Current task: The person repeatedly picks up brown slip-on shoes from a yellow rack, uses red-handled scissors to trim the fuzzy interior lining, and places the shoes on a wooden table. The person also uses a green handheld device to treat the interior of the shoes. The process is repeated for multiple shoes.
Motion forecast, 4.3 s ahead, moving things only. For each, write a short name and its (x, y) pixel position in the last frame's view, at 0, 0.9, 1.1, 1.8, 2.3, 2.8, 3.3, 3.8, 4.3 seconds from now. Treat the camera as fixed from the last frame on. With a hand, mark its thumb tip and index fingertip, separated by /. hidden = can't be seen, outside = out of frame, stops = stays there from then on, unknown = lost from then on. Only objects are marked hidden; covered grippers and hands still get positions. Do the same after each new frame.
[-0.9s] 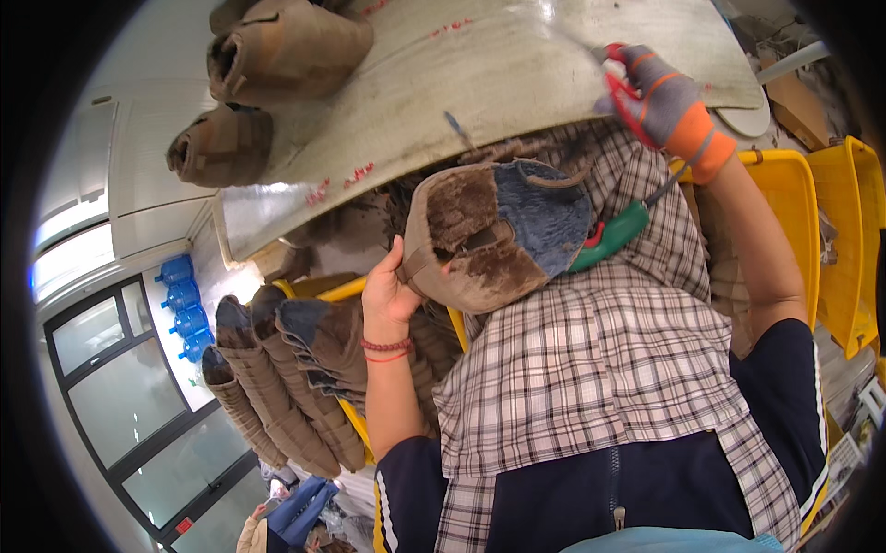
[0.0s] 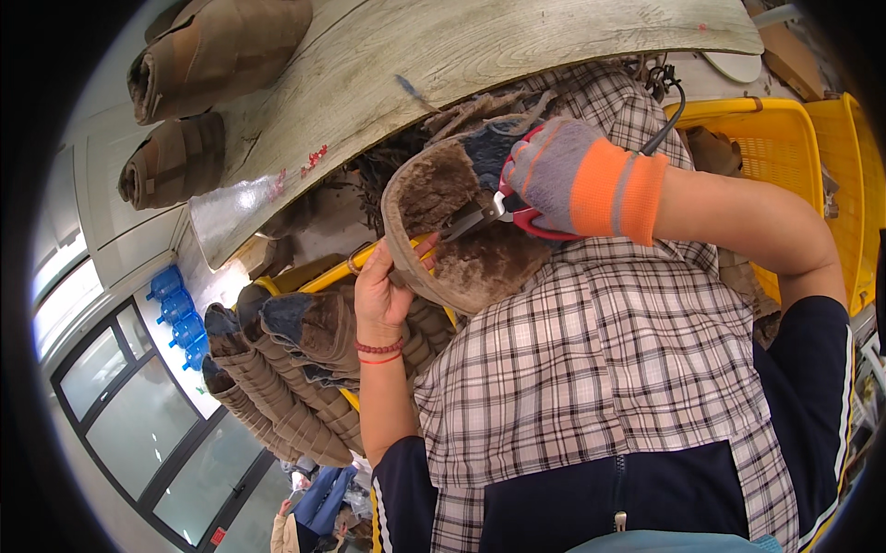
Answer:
brown fur-lined shoe upper: (464, 221) (478, 207) (473, 208) (469, 210) (317, 221) (341, 152) (293, 202) outside outside
red-handled scissors: (498, 207) (510, 161) (488, 163) (472, 160) (506, 86) (553, 56) (532, 15) outside outside
thin brown fabric strip: hidden hidden hidden hidden (427, 83) (389, 48) (445, 46) (499, 49) hidden
left hand: (386, 247)/(402, 236) (375, 220)/(395, 207) (377, 215)/(397, 206) (374, 216)/(397, 201) (241, 332)/(238, 280) (267, 210)/(262, 183) (233, 298)/(232, 270) (346, 1)/(335, 1) (556, 140)/(544, 83)
right hand: (537, 205)/(528, 183) (547, 154)/(541, 127) (522, 145)/(522, 134) (510, 146)/(505, 142) (501, 107)/(543, 111) (519, 79)/(535, 81) (476, 57)/(482, 43) outside outside

